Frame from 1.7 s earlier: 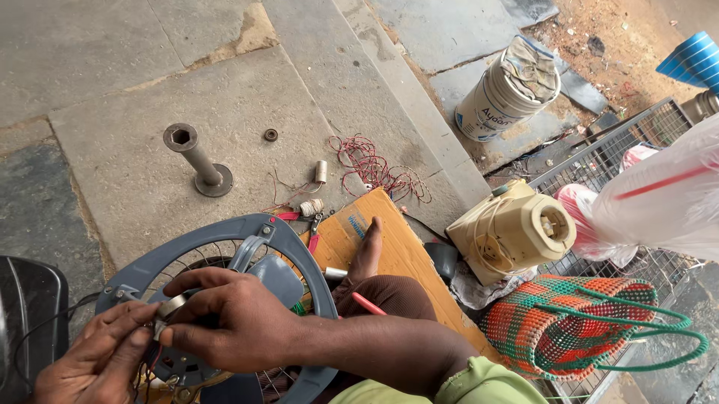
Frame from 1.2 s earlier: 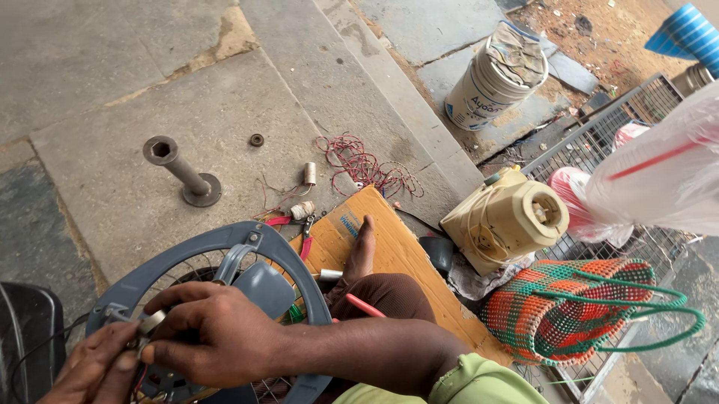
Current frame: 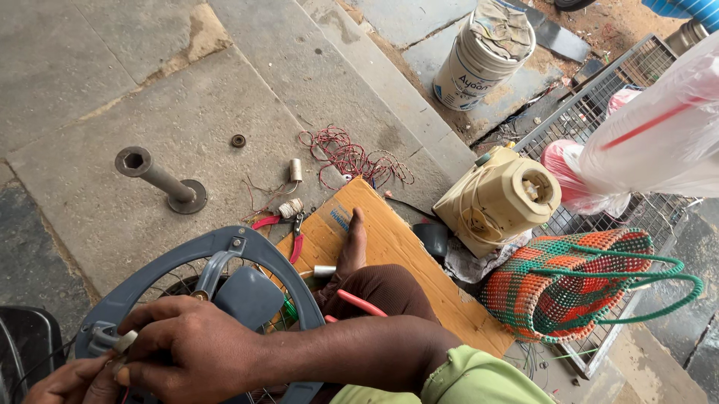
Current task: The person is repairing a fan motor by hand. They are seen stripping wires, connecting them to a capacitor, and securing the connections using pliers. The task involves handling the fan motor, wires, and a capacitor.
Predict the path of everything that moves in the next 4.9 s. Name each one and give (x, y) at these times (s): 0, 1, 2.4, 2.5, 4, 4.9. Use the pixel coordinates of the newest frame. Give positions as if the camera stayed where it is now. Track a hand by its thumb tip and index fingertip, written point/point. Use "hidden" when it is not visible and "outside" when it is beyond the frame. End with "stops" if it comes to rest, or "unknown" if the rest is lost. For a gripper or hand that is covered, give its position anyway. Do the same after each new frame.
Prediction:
blue-grey exhaust fan with motor: (193, 350) (194, 350) (191, 369) (191, 370) (178, 389) (172, 392)
left hand: (110, 365)/(117, 359) (111, 366)/(115, 355) (114, 382)/(113, 356) (110, 382)/(118, 360) (114, 349)/(120, 326) (122, 365)/(130, 351)
right hand: (127, 381)/(141, 370) (123, 382)/(138, 371) (129, 388)/(142, 374) (133, 389)/(142, 374) (161, 359)/(157, 356) (162, 329)/(146, 319)

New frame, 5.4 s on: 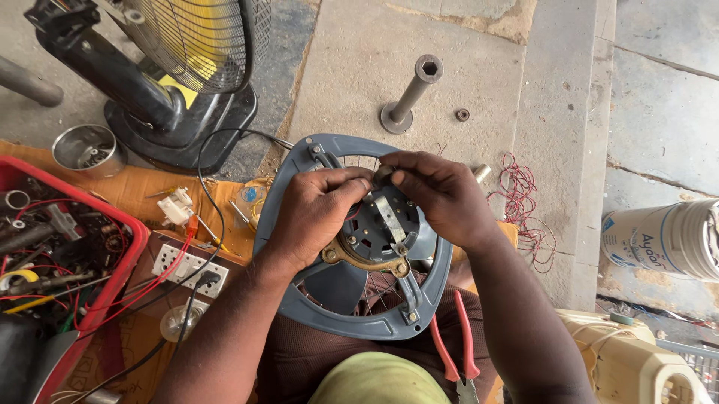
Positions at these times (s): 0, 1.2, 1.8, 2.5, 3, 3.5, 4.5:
blue-grey exhaust fan with motor: (359, 233) (364, 234) (363, 233) (360, 233) (373, 237) (361, 233) (375, 238)
silver cylindrical capacitor with white leads: hidden hidden (403, 199) (391, 188) (394, 178) (401, 194) (383, 189)
left hand: (364, 183)/(377, 178) (373, 179)/(375, 184) (364, 158)/(373, 177) (363, 157)/(367, 181) (341, 167)/(348, 169) (300, 186)/(298, 185) (320, 192)/(318, 182)
right hand: (397, 177)/(385, 162) (415, 243)/(414, 236) (429, 226)/(436, 196) (402, 220)/(414, 194) (403, 220)/(406, 188) (383, 216)/(396, 185) (371, 213)/(380, 181)

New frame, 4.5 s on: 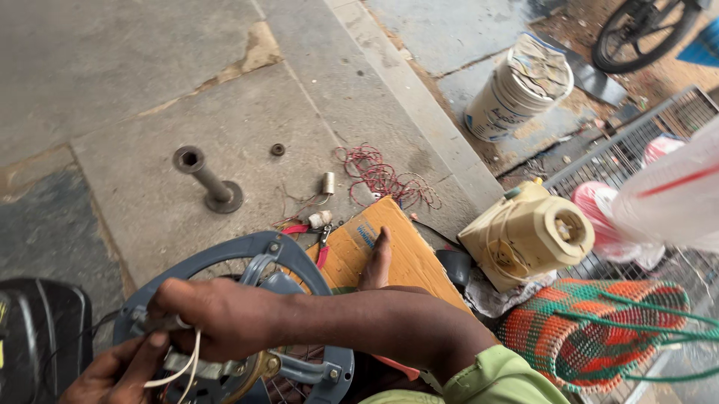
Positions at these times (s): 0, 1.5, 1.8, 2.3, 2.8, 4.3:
blue-grey exhaust fan with motor: (230, 342) (205, 384) (201, 383) (200, 386) (198, 389) (193, 388)
silver cylindrical capacitor with white leads: (166, 321) (202, 326) (198, 324) (196, 326) (189, 329) (180, 314)
left hand: (154, 345)/(150, 335) (170, 343)/(185, 334) (155, 338)/(184, 345) (160, 334)/(181, 336) (163, 341)/(191, 325) (164, 322)/(180, 322)
right hand: (177, 347)/(162, 315) (234, 328)/(181, 293) (233, 328)/(186, 299) (226, 335)/(180, 301) (221, 335)/(175, 300) (252, 393)/(213, 376)

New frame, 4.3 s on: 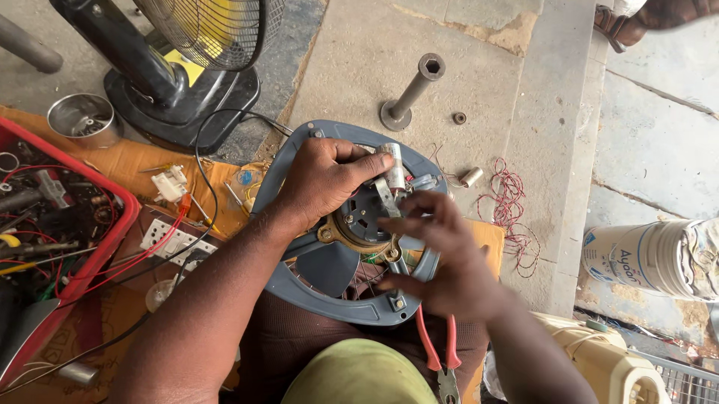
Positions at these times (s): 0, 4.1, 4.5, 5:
blue-grey exhaust fan with motor: (353, 221) (382, 229) (377, 225) (397, 251)
silver cylindrical capacitor with white leads: (393, 166) (359, 171) (353, 168) (372, 180)
right hand: (392, 264)/(391, 228) (357, 217)/(347, 203) (352, 214)/(340, 198) (375, 276)/(402, 171)

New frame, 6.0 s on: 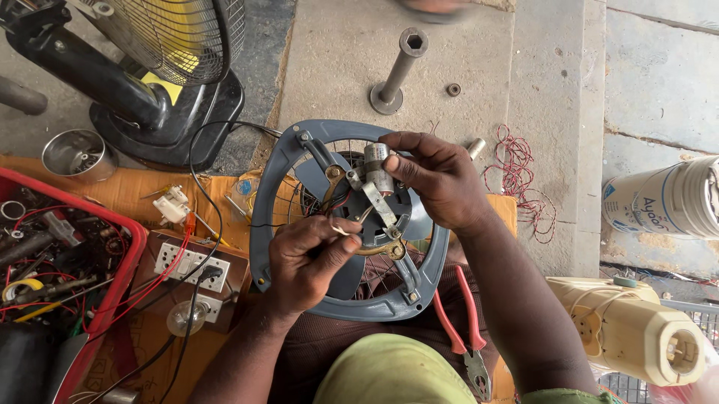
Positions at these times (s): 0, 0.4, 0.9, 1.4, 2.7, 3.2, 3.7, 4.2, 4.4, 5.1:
blue-grey exhaust fan with motor: (351, 220) (351, 221) (349, 220) (348, 220) (358, 216) (351, 219) (347, 222) (353, 217) (352, 225) (321, 218)
silver cylindrical capacitor with white leads: (379, 168) (381, 171) (385, 181) (383, 178) hidden hidden hidden hidden hidden (366, 178)
left hand: (353, 240)/(355, 231) (373, 257)/(372, 239) (362, 249)/(363, 240) (351, 243)/(353, 242) (324, 235)/(327, 228) (310, 210)/(309, 204) (316, 206)/(315, 204) (310, 235)/(312, 224) (319, 231)/(318, 222) (327, 228)/(325, 230)
right hand: (390, 161)/(381, 143) (384, 161)/(375, 147) (388, 154)/(375, 155) (404, 150)/(379, 138) (338, 188)/(340, 169) (333, 199)/(336, 180) (341, 189)/(346, 191) (346, 169)/(335, 163) (351, 163)/(335, 153) (371, 175)/(353, 166)

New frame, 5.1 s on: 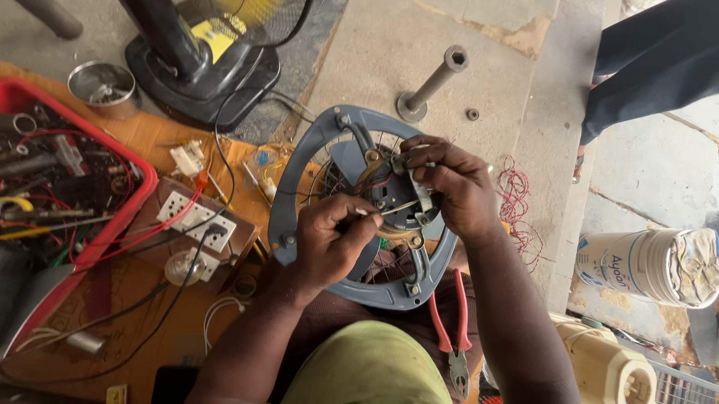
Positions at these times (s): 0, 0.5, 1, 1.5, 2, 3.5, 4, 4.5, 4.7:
blue-grey exhaust fan with motor: (371, 208) (373, 204) (373, 205) (377, 211) (386, 214) (403, 201) (368, 191) (374, 200) (380, 205)
silver cylindrical capacitor with white leads: (425, 180) (428, 172) (425, 168) (416, 173) (407, 177) hidden (400, 159) (402, 161) (406, 162)
left hand: (376, 218)/(373, 219) (380, 221)/(381, 219) (333, 221)/(330, 199) (379, 149)/(377, 145) (358, 152)/(355, 146) unknown
right hand: (427, 178)/(414, 166) (429, 170)/(418, 159) (426, 170)/(414, 160) (422, 175)/(408, 164) (395, 181)/(389, 178) (373, 147)/(371, 132) (386, 162)/(375, 153) (387, 164)/(377, 156) (391, 167)/(382, 159)

